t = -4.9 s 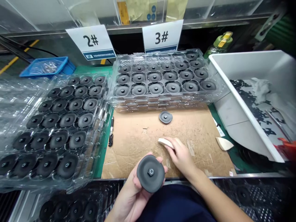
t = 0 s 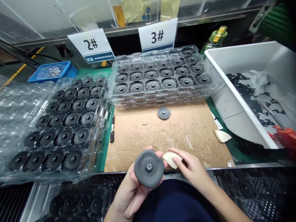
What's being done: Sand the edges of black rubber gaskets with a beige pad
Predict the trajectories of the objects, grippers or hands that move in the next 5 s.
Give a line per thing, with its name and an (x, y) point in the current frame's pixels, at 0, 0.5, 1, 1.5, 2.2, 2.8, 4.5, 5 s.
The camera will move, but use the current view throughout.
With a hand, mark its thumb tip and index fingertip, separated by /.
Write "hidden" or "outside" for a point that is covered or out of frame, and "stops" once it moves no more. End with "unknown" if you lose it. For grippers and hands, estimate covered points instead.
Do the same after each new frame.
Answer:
black rubber gasket: (149, 168) (144, 180) (136, 168) (140, 162) (144, 145) (146, 135) (146, 179) (135, 163)
beige wedge-shaped pad: (171, 159) (138, 162) (160, 159) (140, 173) (155, 139) (161, 122) (125, 171) (153, 143)
left hand: (136, 172)/(148, 150) (142, 173)/(147, 151) (121, 174)/(135, 150) (137, 168)/(140, 148) (138, 152)/(144, 132) (140, 140)/(147, 125) (143, 171)/(150, 153) (133, 168)/(136, 147)
right hand: (176, 158)/(169, 150) (150, 171)/(135, 164) (166, 157)/(159, 153) (144, 177)/(129, 169) (166, 149)/(152, 137) (169, 125)/(162, 119) (146, 166)/(128, 166) (159, 145)/(150, 142)

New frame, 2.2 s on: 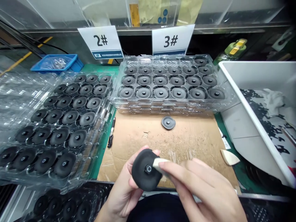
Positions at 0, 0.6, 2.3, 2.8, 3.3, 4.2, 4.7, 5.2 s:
black rubber gasket: (148, 169) (149, 153) (146, 213) (134, 188) (139, 201) (134, 169) (132, 182) hidden
beige wedge-shaped pad: (161, 165) (168, 140) (126, 201) (157, 158) (122, 184) (119, 182) (145, 181) (116, 192)
left hand: (141, 180)/(148, 150) (143, 161)/(151, 139) (144, 205)/(153, 175) (131, 195)/(137, 165) (144, 187)/(148, 172) (125, 180)/(131, 160) (130, 191)/(132, 162) unknown
right hand: (174, 179)/(159, 163) (175, 142)/(169, 134) (149, 206)/(127, 201) (162, 163)/(152, 158) (146, 191)/(125, 189) (135, 195)/(120, 181) (151, 193)/(136, 183) (139, 197)/(120, 195)

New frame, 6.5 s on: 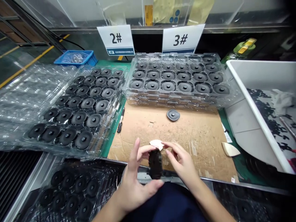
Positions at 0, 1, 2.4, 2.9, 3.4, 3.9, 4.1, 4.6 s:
black rubber gasket: (155, 164) outside hidden hidden hidden hidden hidden hidden
beige wedge-shaped pad: (157, 144) (157, 144) (157, 144) (157, 144) (157, 144) (157, 144) (157, 144) (151, 140)
black rubber gasket: hidden hidden hidden (269, 114) (175, 145) (152, 148) (139, 152) (104, 145)
left hand: (155, 176)/(139, 142) outside (138, 134)/(138, 143) (135, 135)/(135, 141) (167, 163)/(173, 147) (155, 165)/(165, 159) (145, 167)/(140, 146) (112, 152)/(121, 141)
right hand: (168, 151)/(162, 144) (161, 171)/(157, 164) (193, 158)/(180, 151) outside (186, 145)/(168, 144) (156, 142)/(144, 146) (153, 147)/(150, 139) (152, 146)/(149, 137)

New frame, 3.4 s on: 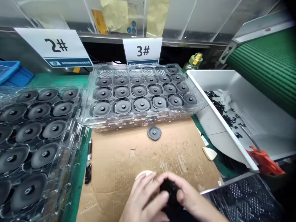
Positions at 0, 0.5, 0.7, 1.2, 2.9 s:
beige wedge-shaped pad: (144, 175) (144, 175) (144, 175) (137, 179) outside
black rubber gasket: (170, 196) (141, 218) outside hidden hidden
left hand: (164, 218)/(166, 194) outside outside/(123, 212) outside/(90, 214) unknown
right hand: (182, 194)/(159, 187) (144, 196)/(129, 203) (142, 203)/(136, 183) (141, 190)/(134, 177) outside

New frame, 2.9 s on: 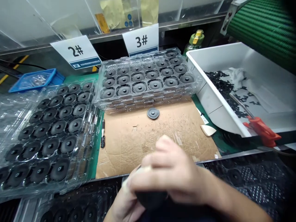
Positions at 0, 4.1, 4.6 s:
beige wedge-shaped pad: (132, 178) (113, 168) (151, 146)
black rubber gasket: hidden (128, 179) (123, 159)
right hand: (150, 176)/(136, 174) (135, 165)/(120, 165) (156, 150)/(148, 145)

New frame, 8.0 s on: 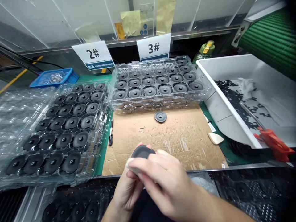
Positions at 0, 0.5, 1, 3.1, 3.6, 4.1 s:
beige wedge-shaped pad: (133, 166) (153, 147) (140, 147) (154, 190) (130, 168) (149, 162)
black rubber gasket: (142, 156) (147, 163) (146, 166) (134, 160) (136, 159) (139, 163)
left hand: (136, 162)/(141, 147) (138, 168)/(143, 146) (134, 170)/(147, 149) (120, 170)/(133, 146) (129, 166)/(135, 149) (126, 171)/(137, 149)
right hand: (145, 170)/(132, 159) (164, 158)/(149, 151) (156, 149)/(141, 150) (161, 187)/(151, 180) (141, 178)/(126, 166) (157, 165)/(144, 158)

